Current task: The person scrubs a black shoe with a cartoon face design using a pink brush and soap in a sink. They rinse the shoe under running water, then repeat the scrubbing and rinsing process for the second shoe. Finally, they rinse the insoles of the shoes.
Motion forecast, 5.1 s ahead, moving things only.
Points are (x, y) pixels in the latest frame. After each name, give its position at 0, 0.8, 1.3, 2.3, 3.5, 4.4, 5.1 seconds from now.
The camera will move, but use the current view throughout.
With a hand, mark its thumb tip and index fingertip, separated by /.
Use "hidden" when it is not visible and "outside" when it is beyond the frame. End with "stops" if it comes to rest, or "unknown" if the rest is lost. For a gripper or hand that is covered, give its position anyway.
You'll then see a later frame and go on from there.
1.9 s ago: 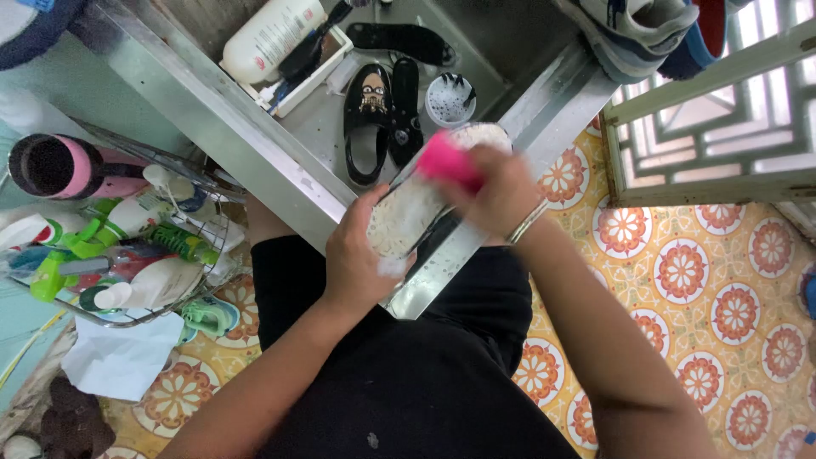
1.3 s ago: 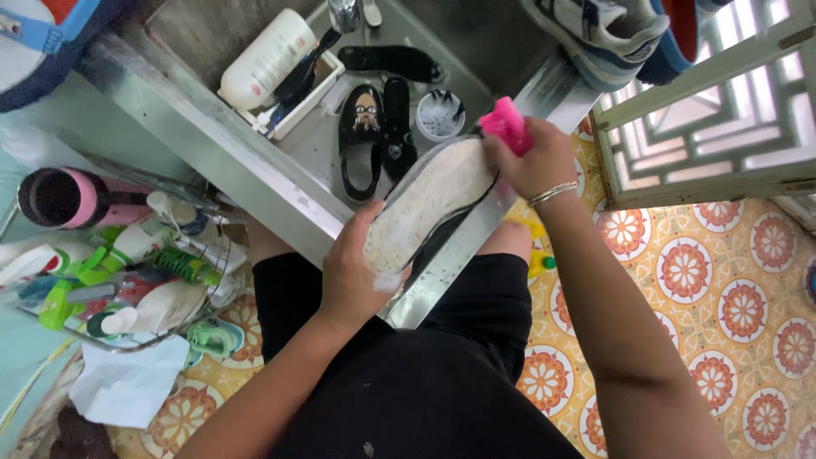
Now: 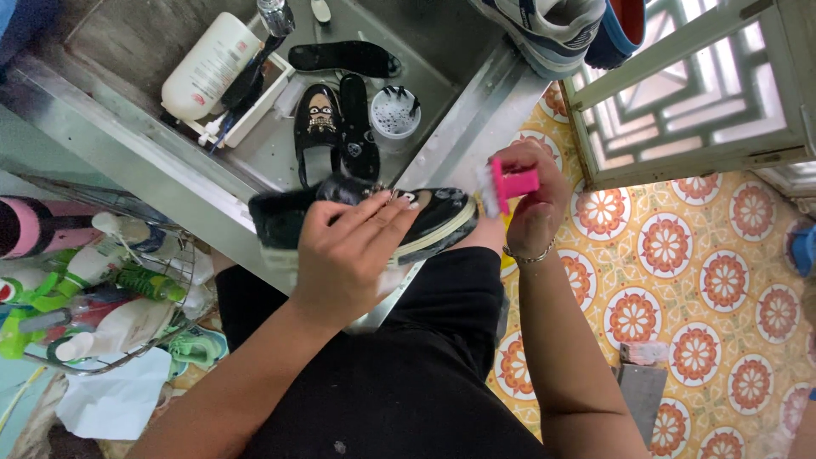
black slip-on shoe with cartoon face: (363, 227) (331, 233) (362, 195) (369, 220) (366, 217) (349, 223) (321, 198)
pink scrub brush: (506, 185) (416, 255) (463, 213) (472, 220) (438, 254) (418, 270) (375, 28)
left hand: (417, 246)/(411, 206) (405, 245)/(395, 219) (389, 250)/(373, 202) (416, 267)/(417, 234) (415, 267)/(407, 236) (386, 274)/(376, 239) (383, 294)/(356, 245)
right hand: (539, 203)/(502, 159) (389, 292)/(403, 231) (482, 224)/(451, 189) (447, 234)/(461, 214) (418, 255)/(429, 232) (395, 258)/(406, 239) (393, 243)/(376, 236)

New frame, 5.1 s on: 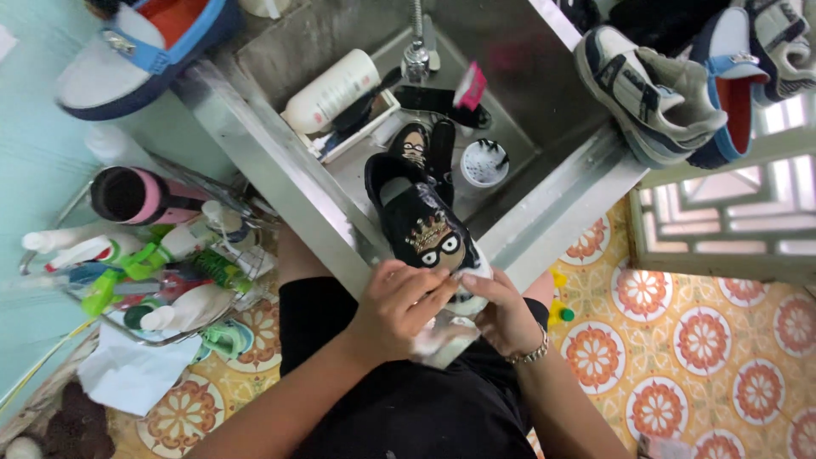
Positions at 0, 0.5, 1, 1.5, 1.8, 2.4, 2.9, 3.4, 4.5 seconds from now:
black slip-on shoe with cartoon face: (421, 229) (412, 242) (352, 208) (370, 184) (391, 179) (411, 169) (416, 237) (417, 242) (438, 260)
black oval brush with handle: (358, 111) (358, 111) (363, 106) (397, 118) (492, 160) (469, 167) (522, 166) (519, 193) (492, 241)
left hand: (469, 329)/(454, 280) (433, 271)/(430, 252) (344, 218)/(347, 215) (335, 177)/(359, 178) (333, 157)/(365, 141) (337, 169)/(399, 154) (367, 214)/(402, 208) (420, 216)/(433, 217) (429, 225)/(455, 224)
right hand: (473, 282)/(453, 272) (510, 284)/(487, 236) (391, 119)/(389, 83) (422, 139)/(413, 116) (517, 163)/(527, 160) (486, 177)/(484, 174) (531, 185)/(527, 168) (521, 231)/(534, 188) (503, 268)/(503, 242)

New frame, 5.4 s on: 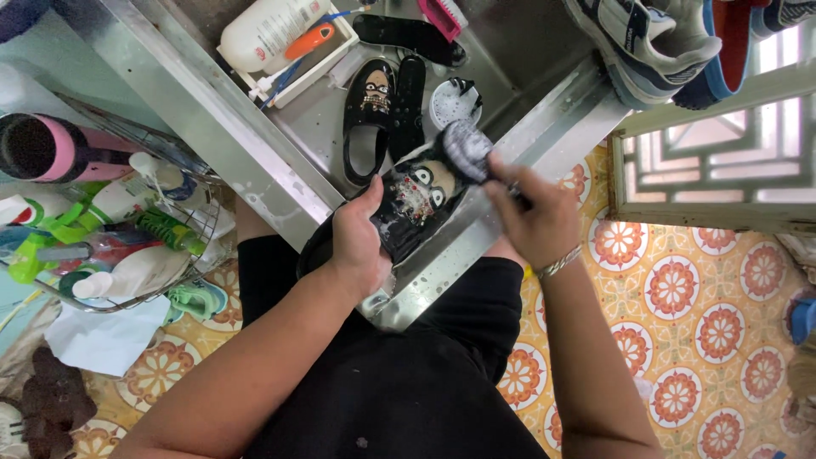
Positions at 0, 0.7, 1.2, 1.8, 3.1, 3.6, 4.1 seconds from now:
black slip-on shoe with cartoon face: (398, 214) (397, 213) (400, 210) (398, 208) (397, 210) (376, 206) (372, 202)
black oval brush with handle: (474, 157) (474, 163) (417, 215) (462, 166) (455, 176) (504, 147) (416, 213)
left hand: (377, 175)/(414, 178) (376, 174)/(414, 175) (367, 170)/(409, 179) (370, 168)/(412, 170) (368, 170)/(406, 171) (421, 238)/(429, 221) (431, 238)/(434, 212)
right hand: (488, 188)/(496, 166) (488, 194)/(493, 168) (445, 242)/(442, 214) (486, 188)/(492, 161) (461, 222)/(467, 193) (510, 179)/(522, 156) (447, 229)/(456, 204)

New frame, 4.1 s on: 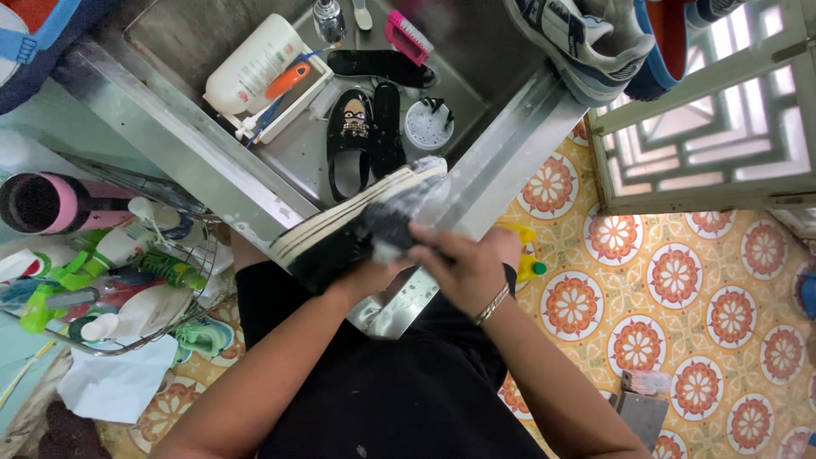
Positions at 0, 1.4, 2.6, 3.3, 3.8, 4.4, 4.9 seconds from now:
black slip-on shoe with cartoon face: (360, 224) (373, 225) (366, 223) (373, 229) (368, 221) (378, 207) (385, 204)
black oval brush with handle: (398, 231) (376, 227) (360, 219) (439, 189) (406, 220) (446, 187) (384, 232)
left hand: (419, 253)/(421, 228) (436, 283)/(418, 221) (437, 275)/(426, 234) (443, 276)/(424, 218) (439, 278)/(443, 243) (271, 204)/(393, 176) (276, 198)/(391, 184)
right hand: (429, 242)/(435, 218) (412, 239)/(404, 214) (395, 230)/(385, 206) (455, 207)/(458, 190) (434, 243)/(432, 217) (457, 220)/(460, 196) (428, 243)/(426, 220)

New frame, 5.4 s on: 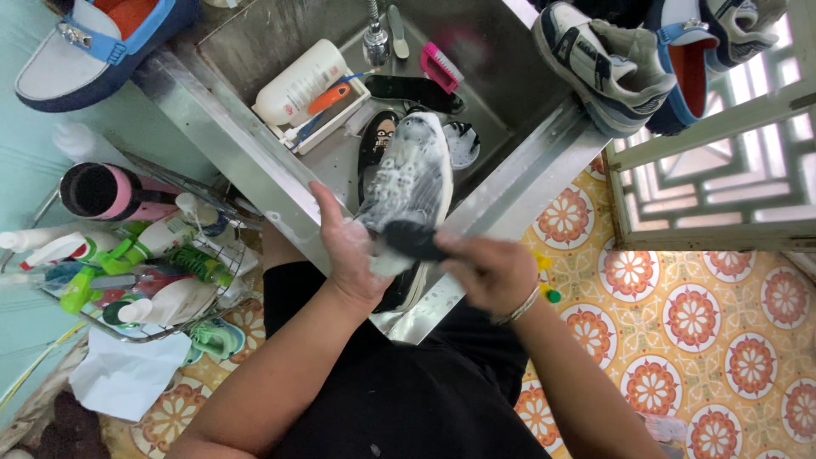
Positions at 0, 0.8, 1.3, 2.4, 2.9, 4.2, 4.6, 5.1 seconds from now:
black slip-on shoe with cartoon face: (408, 204) (415, 207) (429, 215) (414, 225) (417, 230) (411, 243) (412, 250) (407, 254)
black oval brush with handle: (417, 241) (437, 238) (492, 196) (469, 210) (410, 271) (482, 196) (474, 199) (445, 239)
left hand: (308, 183)/(409, 177) (337, 174)/(425, 177) (370, 166)/(450, 178) (351, 159)/(438, 184) (349, 155)/(436, 178) (375, 220)/(409, 226) (411, 262)/(410, 260) (402, 251)/(421, 256)
right hand: (442, 268)/(438, 243) (458, 266)/(454, 244) (501, 229)/(503, 210) (485, 234)/(490, 218) (442, 284)/(439, 262) (494, 222)/(499, 200) (483, 223)/(492, 206) (461, 263)/(464, 242)

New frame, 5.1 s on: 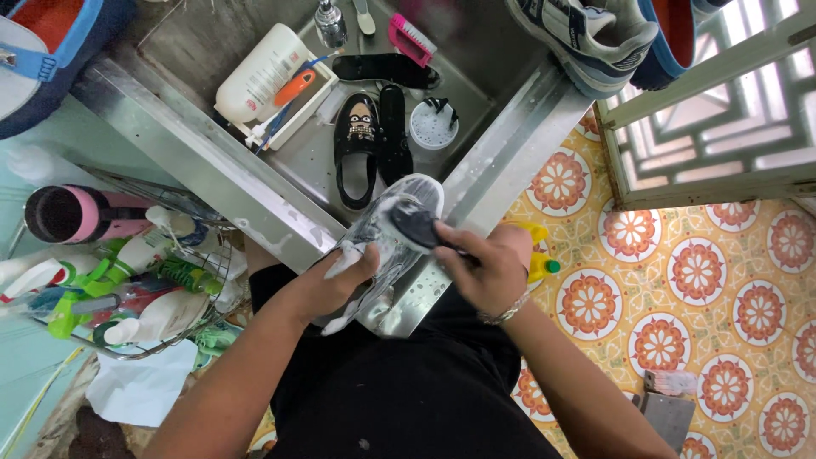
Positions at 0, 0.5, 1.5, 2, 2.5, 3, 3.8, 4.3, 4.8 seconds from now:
black slip-on shoe with cartoon face: (383, 249) (360, 207) (347, 155) (333, 101) (338, 104) (363, 110) (394, 124) (395, 124) (387, 125)
black oval brush with handle: (422, 228) (436, 208) (431, 165) (440, 125) (447, 131) (368, 171) (394, 184) (419, 167) (417, 180)
left hand: (373, 248)/(400, 247) (275, 215)/(354, 185) (296, 166)/(361, 153) (292, 105)/(345, 92) (300, 110)/(344, 98) (320, 122)/(374, 112) (355, 143)/(390, 142) (361, 127)/(388, 130) (366, 129)/(392, 125)
right hand: (441, 251)/(442, 229) (441, 244)/(446, 218) (423, 206)/(425, 210) (445, 148)/(452, 142) (474, 168)/(473, 142) (376, 169)/(377, 162) (392, 196)/(392, 183) (425, 208)/(416, 173) (421, 223)/(413, 199)

